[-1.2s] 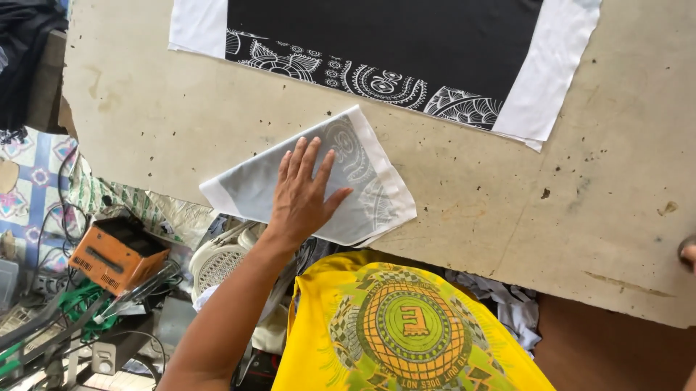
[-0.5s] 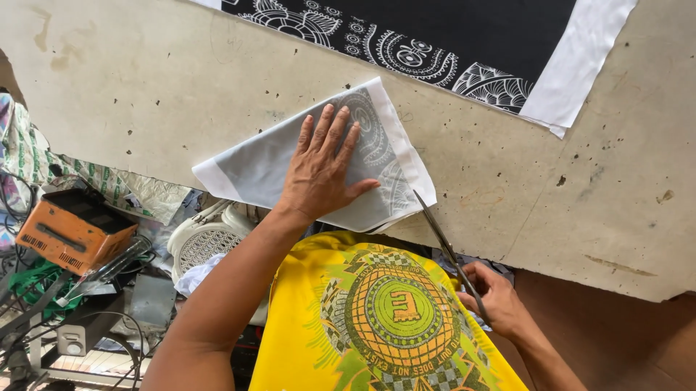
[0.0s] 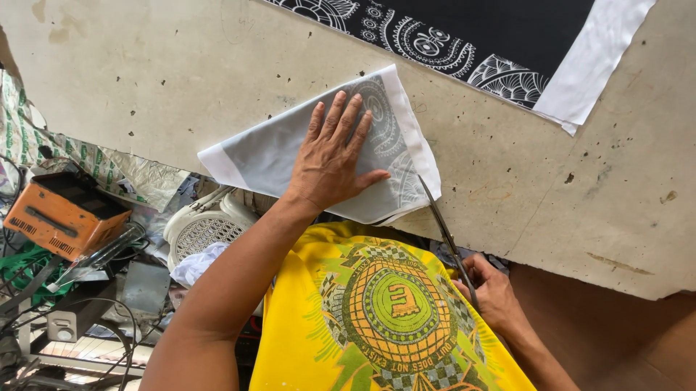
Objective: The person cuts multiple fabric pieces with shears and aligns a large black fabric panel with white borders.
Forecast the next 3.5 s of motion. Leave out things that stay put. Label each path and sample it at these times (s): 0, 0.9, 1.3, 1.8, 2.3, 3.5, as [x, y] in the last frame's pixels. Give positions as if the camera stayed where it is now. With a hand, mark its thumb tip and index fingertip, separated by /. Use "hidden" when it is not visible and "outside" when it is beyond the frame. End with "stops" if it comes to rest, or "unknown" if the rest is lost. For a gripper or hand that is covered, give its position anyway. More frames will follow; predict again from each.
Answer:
large metal shears: [449, 241] [439, 217] [432, 201] [426, 186] [423, 179] [422, 173]
right hand: [447, 280]/[461, 284] [427, 260]/[449, 259] [418, 245]/[443, 240] [413, 229]/[438, 227] [407, 213]/[432, 212] [420, 207]/[432, 216]

